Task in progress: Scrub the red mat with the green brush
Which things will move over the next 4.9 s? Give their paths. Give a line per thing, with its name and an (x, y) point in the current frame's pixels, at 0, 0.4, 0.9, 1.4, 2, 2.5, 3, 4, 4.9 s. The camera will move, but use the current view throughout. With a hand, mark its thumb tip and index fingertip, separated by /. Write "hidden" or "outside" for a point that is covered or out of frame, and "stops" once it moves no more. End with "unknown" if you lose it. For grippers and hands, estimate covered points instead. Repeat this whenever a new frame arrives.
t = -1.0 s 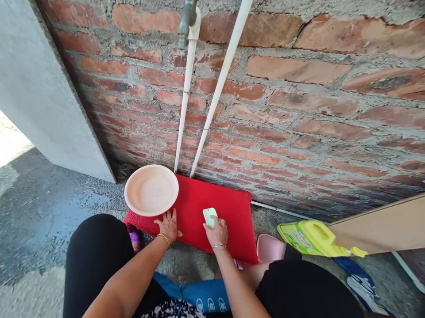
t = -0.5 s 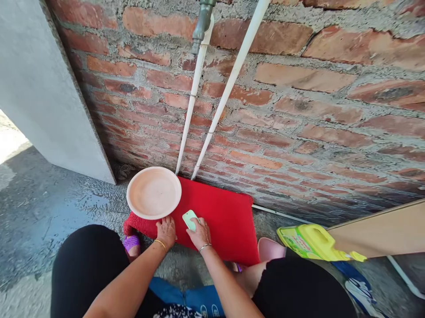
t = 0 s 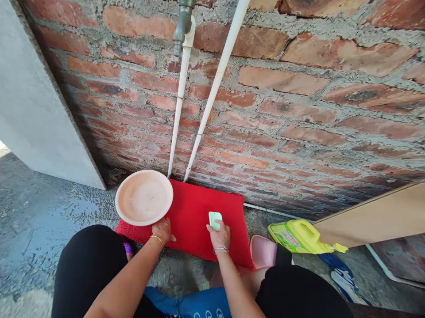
light green scrub brush: (216, 221) (195, 212) (201, 208) (228, 214) (217, 218) (198, 218) (189, 211) (214, 204) (209, 197)
right hand: (209, 225)/(214, 220) (192, 220)/(194, 212) (197, 214)/(200, 208) (221, 215)/(226, 214) (213, 222)/(217, 219) (198, 225)/(199, 220) (187, 219)/(188, 213) (206, 208)/(210, 206) (203, 201)/(207, 199)

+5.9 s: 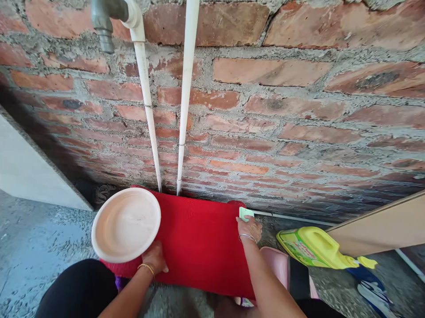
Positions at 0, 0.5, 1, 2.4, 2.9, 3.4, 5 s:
light green scrub brush: (246, 216) (168, 214) (251, 229) (260, 247) hidden hidden (160, 252)
right hand: (236, 216)/(243, 216) (168, 224)/(169, 217) (242, 231)/(248, 230) (251, 248)/(254, 248) unknown

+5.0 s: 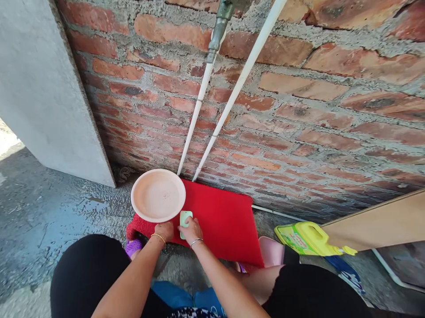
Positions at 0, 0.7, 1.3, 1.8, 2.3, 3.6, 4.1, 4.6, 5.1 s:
light green scrub brush: (186, 222) (196, 220) (221, 231) (219, 238) (233, 236) (265, 241) (210, 218) (211, 208) (195, 196)
right hand: (181, 227)/(186, 223) (193, 227)/(197, 222) (214, 236)/(218, 233) (215, 245)/(218, 241) (229, 245)/(232, 242) (255, 236)/(259, 238) (207, 226)/(208, 222) (207, 214)/(208, 211) (191, 203)/(192, 199)

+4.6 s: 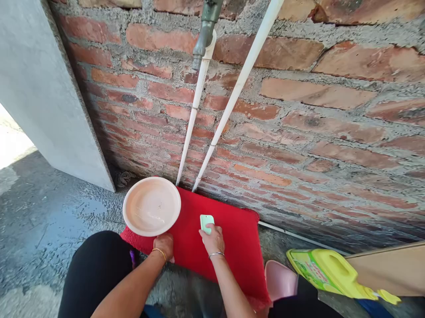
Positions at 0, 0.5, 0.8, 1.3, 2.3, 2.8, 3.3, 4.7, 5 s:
light green scrub brush: (207, 223) (191, 208) (192, 208) (191, 199) (193, 195) (252, 215) (258, 227) (275, 248) (237, 221)
left hand: (171, 266)/(171, 243) (170, 264)/(171, 244) stops
right hand: (202, 230)/(204, 226) (186, 215)/(188, 211) (189, 215)/(190, 211) (190, 207)/(191, 202) (193, 203)/(193, 198) (247, 220)/(250, 217) (251, 230)/(255, 228) (270, 248)/(270, 248) (231, 226)/(234, 222)

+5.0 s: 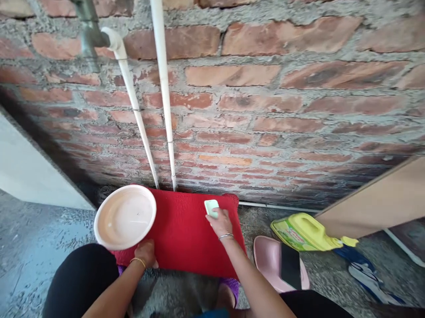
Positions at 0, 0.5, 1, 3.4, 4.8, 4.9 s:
light green scrub brush: (212, 208) (175, 209) (182, 205) (254, 230) (231, 234) (230, 235)
right hand: (208, 215)/(210, 211) (174, 219)/(175, 212) (177, 212)/(180, 207) (246, 233)/(252, 232) unknown

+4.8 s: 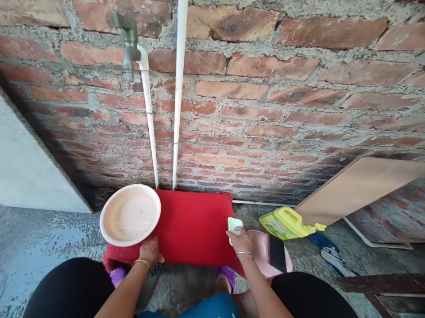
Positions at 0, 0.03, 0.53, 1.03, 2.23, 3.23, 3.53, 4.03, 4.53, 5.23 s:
light green scrub brush: (230, 226) (229, 226) (167, 233) (243, 241) (220, 241) (172, 245) (194, 242) (182, 220) (208, 211) (195, 191)
left hand: (158, 262)/(156, 244) (158, 262)/(156, 244) (147, 252)/(151, 247) (152, 250)/(156, 246) (163, 250)/(165, 244) (149, 251)/(154, 245) (159, 243)/(160, 235) (168, 233)/(169, 221) (171, 228)/(170, 217) (172, 229)/(170, 217)

